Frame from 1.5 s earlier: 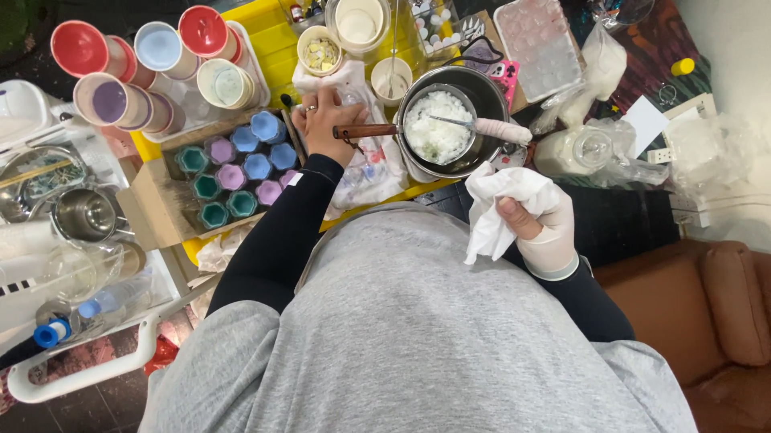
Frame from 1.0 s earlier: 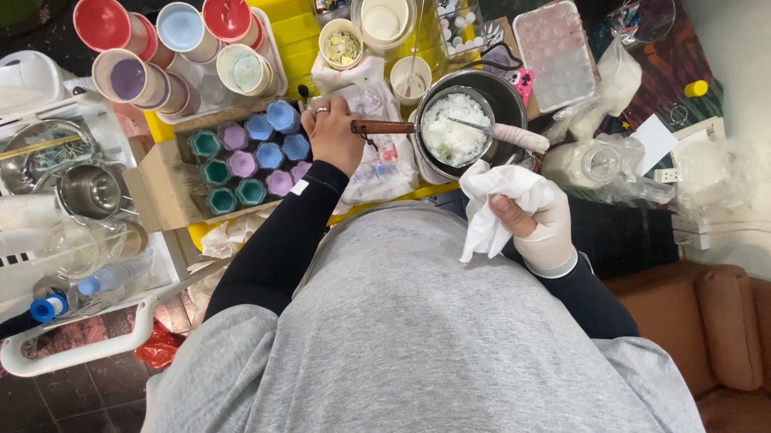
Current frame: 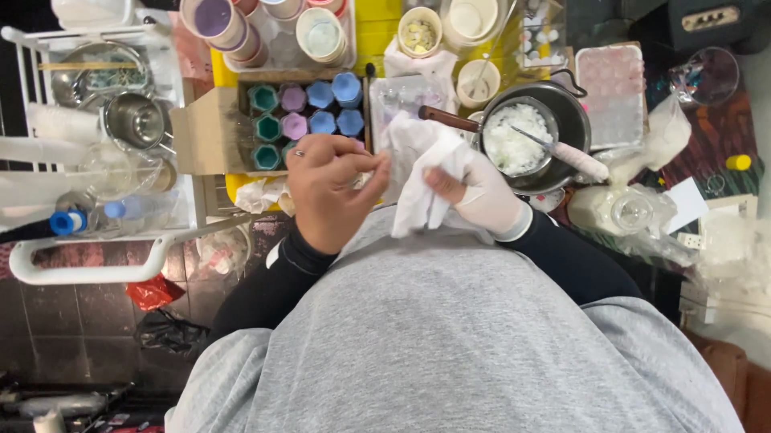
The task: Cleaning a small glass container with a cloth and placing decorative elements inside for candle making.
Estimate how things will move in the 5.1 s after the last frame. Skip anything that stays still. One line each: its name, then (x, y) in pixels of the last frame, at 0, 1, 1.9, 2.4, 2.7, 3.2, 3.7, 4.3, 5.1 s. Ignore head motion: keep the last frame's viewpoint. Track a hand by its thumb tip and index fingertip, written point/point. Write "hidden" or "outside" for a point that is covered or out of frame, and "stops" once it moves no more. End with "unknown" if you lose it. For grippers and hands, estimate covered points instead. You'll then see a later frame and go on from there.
white wiping cloth: (422, 168) (443, 162) (446, 179) (445, 183) (438, 178) (441, 184) (436, 207) (421, 209) (622, 207)
small clear glass container: (367, 172) (400, 168) (415, 186) (420, 185) (419, 175) (416, 182) (410, 189) (402, 201) hidden
left hand: (385, 161)/(374, 162) (404, 188)/(398, 145) (419, 204)/(415, 163) (419, 203)/(412, 165) (417, 197)/(414, 157) (421, 202)/(418, 164) (410, 205)/(412, 176) (401, 216)/(399, 191) (432, 127)/(433, 113)
right hand: (429, 173)/(407, 156) (440, 166)/(442, 144) (427, 203)/(424, 185) (424, 203)/(423, 187) (431, 190)/(426, 182) (434, 211)/(444, 199) (426, 207)/(428, 194) (422, 215)/(421, 204) (634, 210)/(644, 194)

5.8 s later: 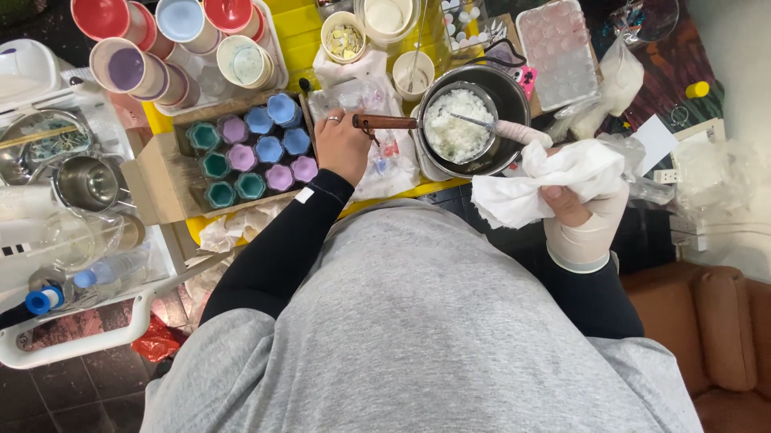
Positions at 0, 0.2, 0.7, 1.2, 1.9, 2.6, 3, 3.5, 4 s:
white wiping cloth: (546, 180) (532, 180) (519, 177) (493, 175) (356, 174) (385, 141) (354, 205) (364, 187) (362, 203)
small clear glass container: hidden hidden hidden (333, 128) (338, 194) (314, 181) (327, 194) (335, 194) (338, 192)
left hand: (371, 130)/(368, 123) (367, 130)/(370, 127) (349, 145)/(349, 132) (343, 140)/(324, 109) (354, 205)/(337, 175) (335, 201)/(292, 166) (349, 212)/(307, 157) (350, 209)/(325, 181) (350, 206)/(337, 187)
right hand: (547, 185)/(556, 161) (532, 186)/(538, 170) (518, 178)/(523, 160) (492, 178)/(496, 151) (360, 191)/(343, 174) (375, 155)/(372, 148) (357, 210)/(331, 186) (362, 204)/(358, 195) (349, 208)/(345, 190)

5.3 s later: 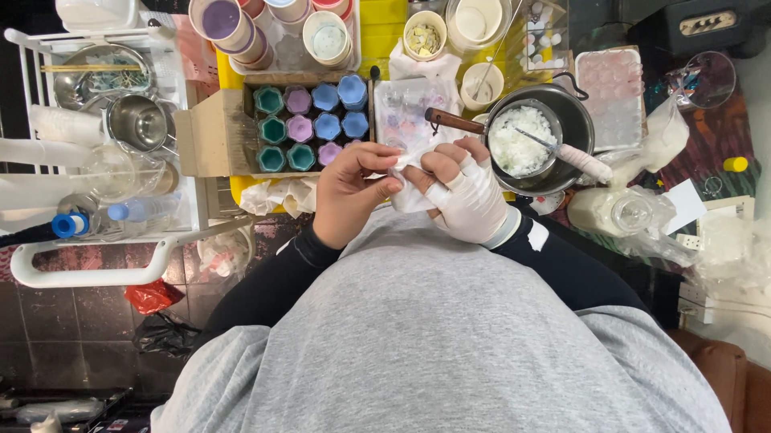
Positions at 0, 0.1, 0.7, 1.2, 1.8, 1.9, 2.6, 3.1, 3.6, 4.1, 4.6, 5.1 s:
white wiping cloth: (411, 192) (411, 196) (409, 197) (424, 204) (596, 213) (606, 216) (580, 212) (500, 190) (445, 183) (469, 151) (496, 174) (450, 205)
small clear glass container: (396, 172) (398, 176) (394, 174) (410, 187) hidden hidden hidden hidden hidden hidden hidden hidden
small clear glass container: hidden hidden hidden hidden hidden hidden hidden (377, 138) (426, 188) (407, 175) (421, 194) (413, 178)
left hand: (400, 186)/(395, 166) (402, 188)/(396, 167) (399, 189)/(385, 173) (408, 197)/(420, 176) (415, 140)/(405, 135) (413, 136)/(406, 130) (423, 119)/(415, 115) (385, 148)/(379, 144) (424, 196)/(419, 183) (415, 207)/(400, 154) (416, 218)/(397, 155) (414, 205)/(387, 149)
right hand: (425, 196)/(407, 169) (425, 198)/(407, 172) (414, 209)/(400, 195) (426, 216)/(426, 202) (611, 212)/(621, 193) (627, 214)/(637, 195) (598, 209)/(604, 192) (512, 184)/(503, 173) (450, 184)/(430, 162) (470, 154)/(471, 139) (484, 175)/(494, 158) (448, 199)/(435, 197)

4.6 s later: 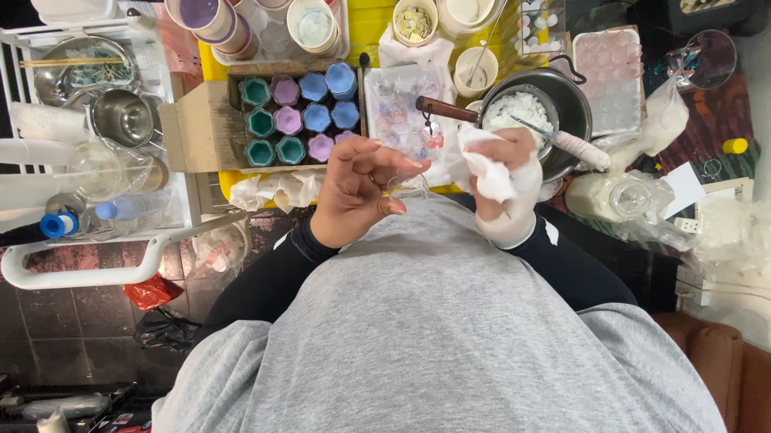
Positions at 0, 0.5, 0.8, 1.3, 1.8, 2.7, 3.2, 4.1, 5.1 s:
white wiping cloth: (485, 164) (439, 196) (440, 172) (421, 180) (428, 175) (415, 184) (438, 166) (593, 197) (471, 160)
small clear glass container: (407, 186) (399, 171) (404, 175) (403, 175) (401, 174) (393, 173) (380, 169) hidden hidden
left hand: (404, 212)/(381, 147) (402, 198)/(370, 141) (406, 202)/(393, 137) (412, 194)/(380, 151) (410, 197)/(383, 158) (395, 187)/(392, 165) (390, 179)/(390, 156) (424, 122)/(414, 106) (384, 139)/(376, 137)
right hand: (474, 164)/(483, 147) (437, 190)/(424, 189) (434, 183)/(435, 155) (422, 189)/(418, 179) (430, 182)/(432, 179) (411, 190)/(405, 180) (444, 188)/(433, 176) (598, 205)/(606, 191) (476, 171)/(461, 156)

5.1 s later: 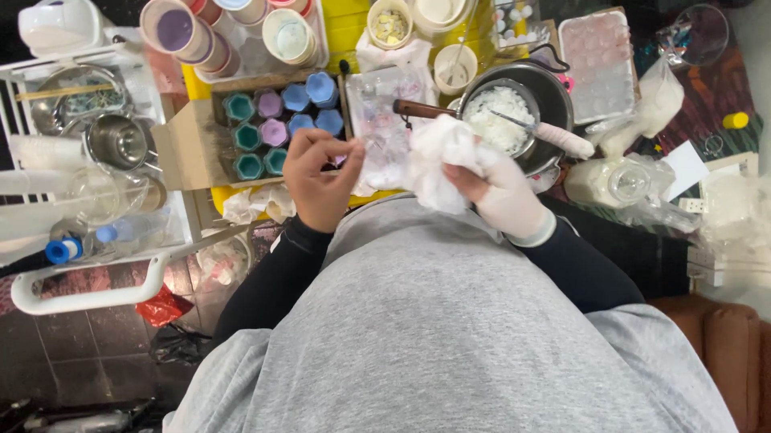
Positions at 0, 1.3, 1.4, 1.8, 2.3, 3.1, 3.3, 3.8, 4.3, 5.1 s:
white wiping cloth: (442, 160) (389, 160) (386, 155) (400, 174) (408, 175) (412, 181) (426, 184) (547, 178) (556, 182) (515, 170)
small clear glass container: (346, 156) (368, 174) (366, 174) (380, 180) (382, 182) (386, 184) (375, 180) hidden hidden hidden
left hand: (357, 145)/(349, 144) (377, 194)/(368, 159) (375, 195)/(366, 158) (391, 199)/(377, 165) (393, 202)/(384, 172) (392, 205)/(383, 184) (386, 199)/(377, 177) (419, 135)/(413, 125) (411, 132)/(410, 131) (382, 131)/(375, 130)
right hand: (447, 171)/(433, 156) (398, 187)/(383, 163) (391, 213)/(382, 163) (397, 194)/(392, 181) (397, 200)/(394, 183) (401, 207)/(399, 184) (424, 206)/(416, 194) (557, 184)/(561, 139) (559, 188)/(550, 159) (518, 179)/(514, 153)

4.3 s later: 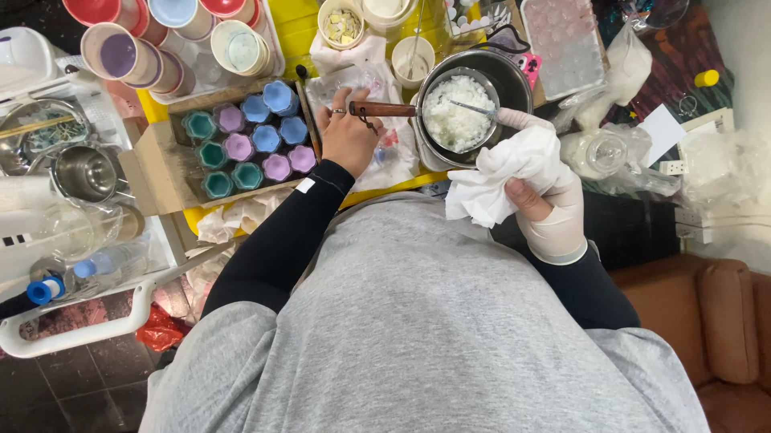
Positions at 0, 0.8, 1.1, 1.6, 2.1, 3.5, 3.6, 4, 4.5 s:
white wiping cloth: (506, 174) (468, 166) (393, 166) (368, 175) (379, 139) (362, 189) (361, 193) (346, 185) (347, 182)
small clear glass container: hidden (332, 135) (310, 188) (332, 189) (328, 189) (342, 191) stops
left hand: (377, 134)/(375, 134) (342, 139)/(335, 139) (320, 169)/(308, 178) (338, 194)/(322, 190) (350, 208)/(328, 166) (354, 202)/(337, 179) (357, 212)/(343, 183) (352, 207)/(342, 182) (354, 206)/(341, 188)
right hand: (507, 181)/(498, 151) (472, 175)/(466, 149) (399, 172)/(385, 165) (368, 188)/(358, 174) (362, 155)/(353, 143) (372, 194)/(358, 184) (368, 203)/(364, 201) (366, 200)/(352, 194) (368, 199)/(349, 188)

